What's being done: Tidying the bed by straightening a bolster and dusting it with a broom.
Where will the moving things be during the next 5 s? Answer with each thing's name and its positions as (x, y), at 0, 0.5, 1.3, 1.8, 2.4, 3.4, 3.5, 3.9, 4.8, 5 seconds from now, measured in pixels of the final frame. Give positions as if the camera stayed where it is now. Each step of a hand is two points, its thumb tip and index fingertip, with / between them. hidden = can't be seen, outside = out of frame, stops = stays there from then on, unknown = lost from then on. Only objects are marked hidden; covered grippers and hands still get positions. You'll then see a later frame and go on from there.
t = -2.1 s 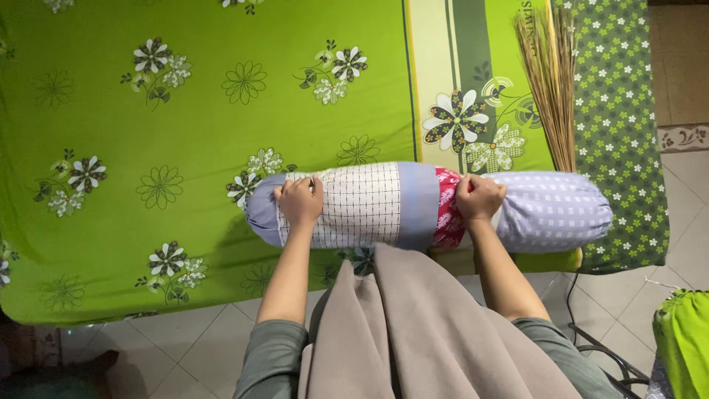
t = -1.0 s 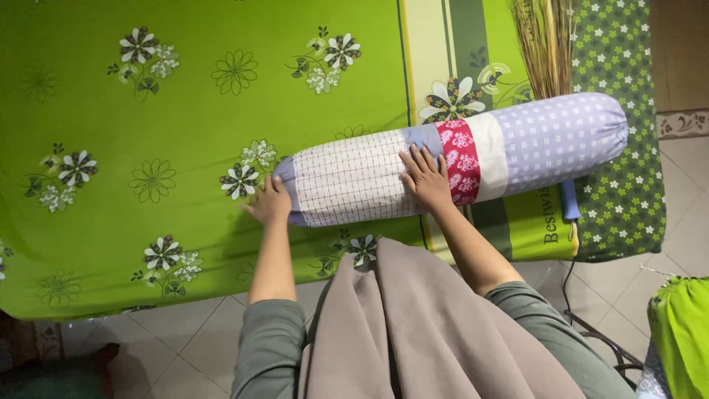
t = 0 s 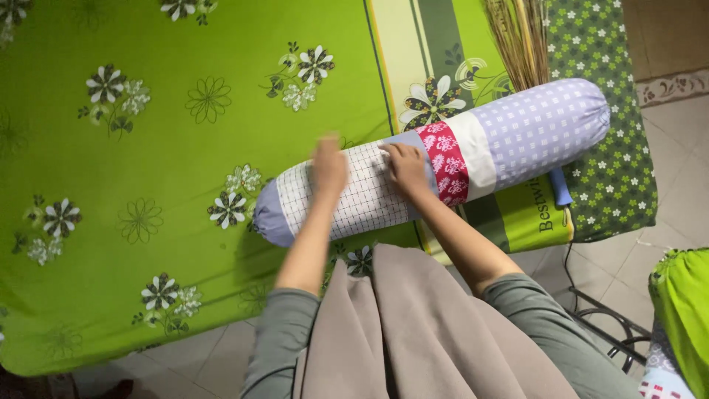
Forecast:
lavender patchwork bolster pillow: (432, 166) (442, 169) (474, 154) (476, 153) (467, 153) (431, 164) (434, 163) (436, 159) (427, 166) (422, 174)
left hand: (337, 154)/(331, 138) (369, 172)/(357, 155) (449, 162)/(427, 142) (515, 146)/(506, 120) (441, 165)/(426, 144) (423, 156)/(409, 144) (449, 153)/(436, 135) (465, 151)/(447, 130) (466, 132)/(433, 131) (438, 138)/(407, 142)
right hand: (389, 160)/(383, 149) (462, 161)/(463, 141) (533, 151)/(540, 126) (527, 138)/(526, 114) (530, 156)/(531, 127) (497, 150)/(495, 145) (493, 146)/(488, 135) (556, 127)/(560, 112) (509, 111)/(508, 105) (535, 106)/(533, 109)

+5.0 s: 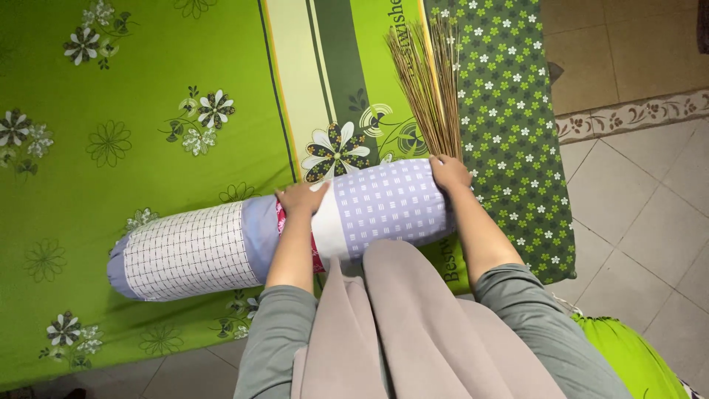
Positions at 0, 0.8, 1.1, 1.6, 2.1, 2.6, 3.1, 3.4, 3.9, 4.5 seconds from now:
lavender patchwork bolster pillow: (284, 233) (293, 228) (288, 241) (291, 257) (291, 257) (291, 257) (291, 257) (291, 257) (298, 235) (271, 142)
stick broom with blue handle: (440, 133) (440, 133) (440, 133) (468, 170) (460, 159) (286, 255) (210, 335) (248, 305) (303, 198) (282, 36)
left hand: (330, 184)/(307, 183) (344, 191)/(329, 176) (399, 198)/(392, 174) (400, 221)/(397, 195) (428, 197)/(409, 173) (356, 229)/(332, 224) (293, 260)/(288, 250) (308, 248)/(303, 230) (282, 279)/(274, 246) (211, 168)/(224, 145)
right hand: (428, 156)/(433, 156) (476, 180)/(481, 173) (462, 208)/(469, 193) (469, 235)/(476, 224) (437, 210)/(443, 194) (352, 273)/(363, 249) (320, 303)/(332, 287) (342, 281)/(357, 267) (387, 236)/(398, 214) (370, 131)/(377, 117)

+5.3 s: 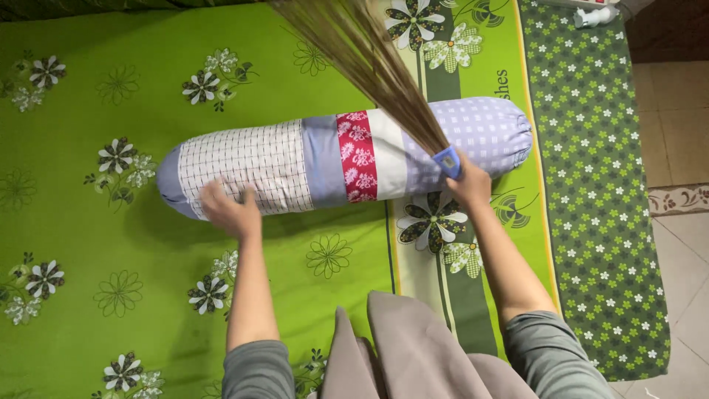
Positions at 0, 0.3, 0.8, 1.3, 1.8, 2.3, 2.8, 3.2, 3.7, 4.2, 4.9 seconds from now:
lavender patchwork bolster pillow: (346, 157) (349, 162) (326, 146) (306, 163) stops
stick broom with blue handle: (393, 94) (410, 84) (438, 56) (428, 90) (315, 209) (299, 235) (266, 186) (253, 255) (277, 186) (236, 261) (253, 232)
left hand: (248, 185)/(213, 184) (232, 193)/(219, 229) (193, 187)/(184, 199) (322, 177)/(305, 167) (370, 231)/(354, 226) (359, 272)/(353, 264) (312, 246)/(293, 229) (310, 304)/(297, 285) (304, 270)/(288, 244) (315, 288)/(314, 280) (313, 282)/(312, 273)
right hand: (446, 176)/(455, 148) (447, 165)/(458, 152) (444, 140)/(453, 134) (430, 187)/(450, 171) (401, 286)/(402, 254) (369, 314)/(374, 292) (311, 308)/(327, 276) (316, 347)/(326, 316) (287, 313)/(307, 290) (331, 347)/(333, 315) (312, 333)/(321, 309)

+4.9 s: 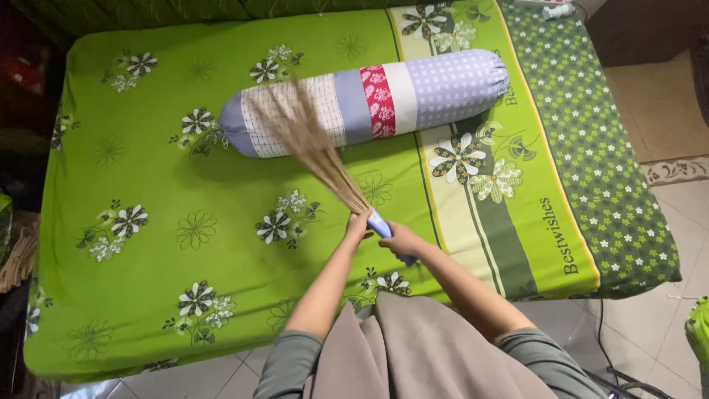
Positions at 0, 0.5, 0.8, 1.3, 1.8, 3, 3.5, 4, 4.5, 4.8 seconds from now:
stick broom with blue handle: (325, 164) (354, 107) (374, 140) (455, 118) (385, 132) (433, 120) (467, 90) (345, 144) (406, 92) (322, 127)
left hand: (372, 208)/(367, 207) (387, 177)/(359, 158) (404, 211)/(377, 185) (438, 188)/(429, 154) (406, 200)/(386, 177) (442, 184)/(418, 159) (465, 162)/(448, 128) (397, 192)/(362, 182) (394, 159)/(377, 138) (358, 181)/(330, 169)
right hand: (378, 240)/(381, 226) (379, 211)/(389, 195) (395, 238)/(406, 229) (423, 208)/(433, 198) (406, 227)/(411, 224) (439, 207)/(443, 206) (451, 180)/(457, 177) (411, 222)/(410, 208) (379, 187)/(380, 183) (364, 211)/(366, 205)

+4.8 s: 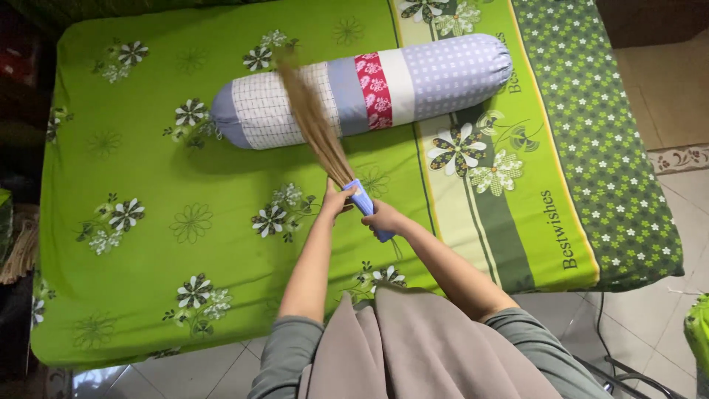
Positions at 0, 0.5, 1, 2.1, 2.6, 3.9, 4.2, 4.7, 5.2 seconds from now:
stick broom with blue handle: (319, 133) (315, 97) (271, 168) (352, 129) (334, 140) (319, 133) (351, 99) (341, 165) (420, 110)
left hand: (356, 187)/(329, 174) (341, 169)/(308, 140) (339, 197)/(321, 187) (382, 199)/(359, 177) (391, 190)/(380, 185) (370, 181)/(354, 177) (391, 163)/(373, 157) (395, 228)/(383, 209) (411, 189)/(400, 173)
right hand: (362, 220)/(365, 212) (330, 200)/(344, 185) (349, 225)/(351, 201) (377, 228)/(389, 212) (396, 224)/(403, 207) (380, 216)/(383, 197) (395, 196)/(405, 175) (403, 257)/(407, 236) (403, 216)/(416, 204)

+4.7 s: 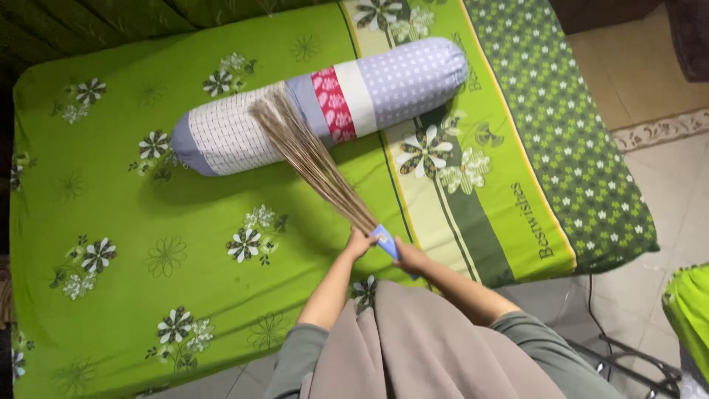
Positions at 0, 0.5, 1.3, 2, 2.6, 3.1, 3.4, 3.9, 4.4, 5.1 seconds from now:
stick broom with blue handle: (323, 175) (394, 115) (426, 100) (480, 51) (416, 101) (472, 49) (424, 75) (474, 102) (462, 68) (382, 92)
left hand: (382, 232)/(370, 214) (394, 192)/(382, 178) (435, 158)/(421, 144) (481, 123)/(463, 99) (455, 159)/(439, 147) (477, 125)/(455, 103) (456, 150)/(428, 129) (477, 173)/(458, 138) (459, 147)/(434, 117) (394, 156)/(383, 145)
right hand: (393, 259)/(396, 238) (388, 220)/(400, 206) (439, 189)/(445, 179) (477, 157)/(491, 139) (446, 190)/(456, 188) (468, 154)/(472, 145) (455, 178)/(466, 167) (466, 187)/(466, 190) (448, 168)/(454, 165) (382, 197)/(391, 186)

